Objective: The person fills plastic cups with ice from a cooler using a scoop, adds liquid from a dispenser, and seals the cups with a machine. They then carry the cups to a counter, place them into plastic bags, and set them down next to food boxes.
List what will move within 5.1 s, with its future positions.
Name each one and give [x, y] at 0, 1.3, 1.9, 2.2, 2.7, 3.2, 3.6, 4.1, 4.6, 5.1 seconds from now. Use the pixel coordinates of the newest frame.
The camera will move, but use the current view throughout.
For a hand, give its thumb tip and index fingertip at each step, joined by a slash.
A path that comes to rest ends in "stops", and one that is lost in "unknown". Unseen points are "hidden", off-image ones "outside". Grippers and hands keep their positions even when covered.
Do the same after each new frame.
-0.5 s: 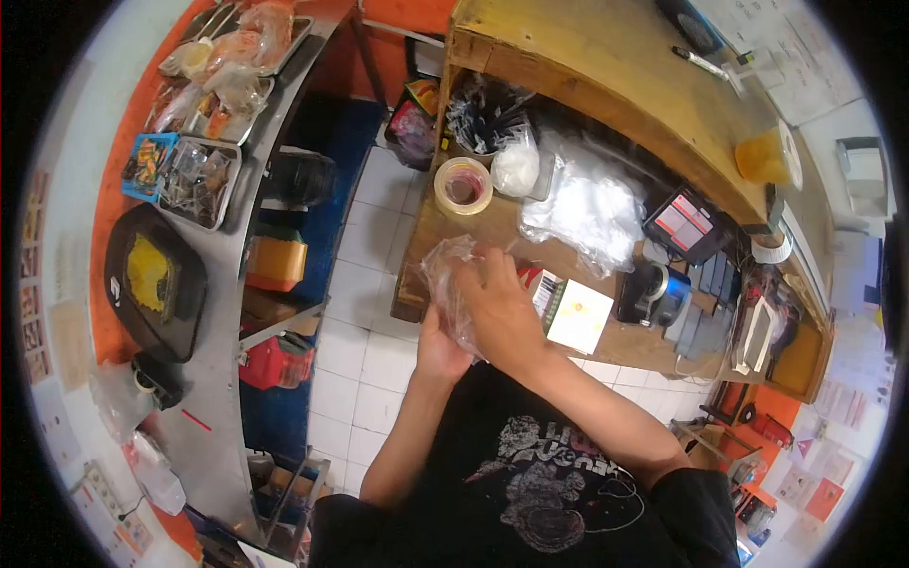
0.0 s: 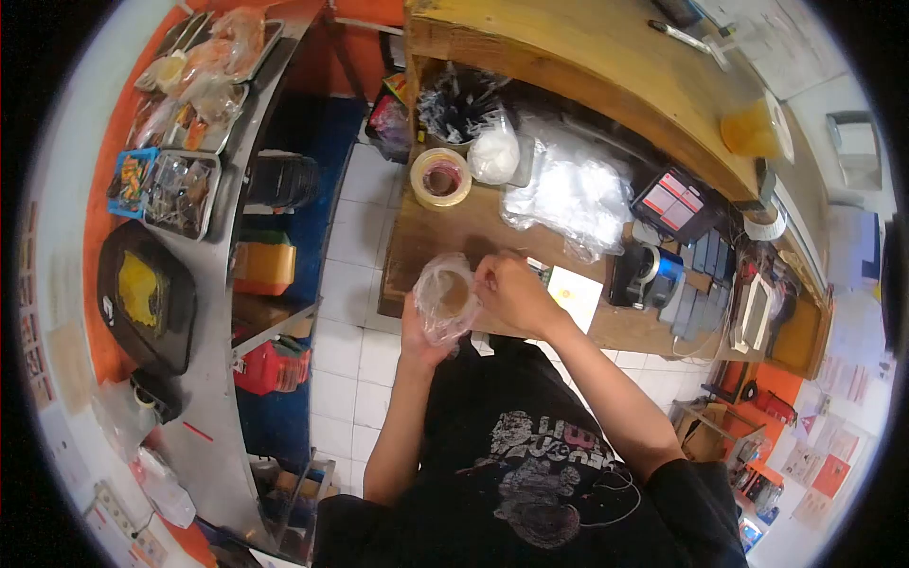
clear plastic bag: [446, 298] [507, 316] [484, 329] [474, 337] [454, 336] [436, 334] [424, 333] [428, 312] [443, 308] [458, 307]
sealed plastic cup of yellow drink: [754, 129] [754, 129] [754, 129] [757, 131] [465, 337] [446, 317] [431, 325] [438, 307] [448, 304] [455, 306]
left hand: [420, 279]/[446, 264] [464, 333]/[452, 314] [415, 352]/[424, 346] [408, 355]/[411, 352] [403, 338]/[390, 345] [392, 324]/[393, 303] [395, 324]/[397, 287] [412, 326]/[415, 287] [438, 312]/[418, 293] [445, 321]/[437, 292]
right hand: [479, 282]/[483, 265] [564, 325]/[554, 296] [773, 168]/[793, 167] [758, 135]/[768, 117] [472, 414]/[441, 289] [443, 359]/[438, 283] [441, 359]/[421, 290] [453, 322]/[444, 272] [471, 310]/[464, 266] [496, 278]/[490, 270]

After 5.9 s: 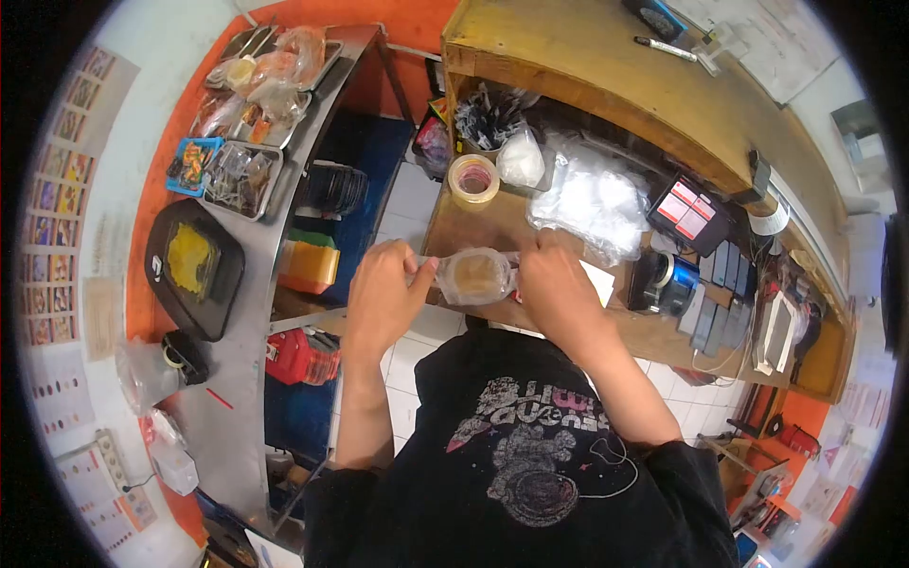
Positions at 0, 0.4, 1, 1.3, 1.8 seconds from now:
clear plastic bag: [474, 277] [462, 268] [478, 237] [469, 244] [479, 247]
sealed plastic cup of yellow drink: [476, 277] [466, 270] [482, 249] [479, 262] hidden
left hand: [429, 257]/[407, 266] [432, 269]/[411, 272] [461, 239]/[436, 194] [454, 227]/[440, 195] [469, 217]/[468, 225]
right hand: [527, 264]/[524, 244] [504, 269]/[515, 261] [496, 240]/[491, 195] [480, 229]/[474, 195] [485, 244]/[482, 231]

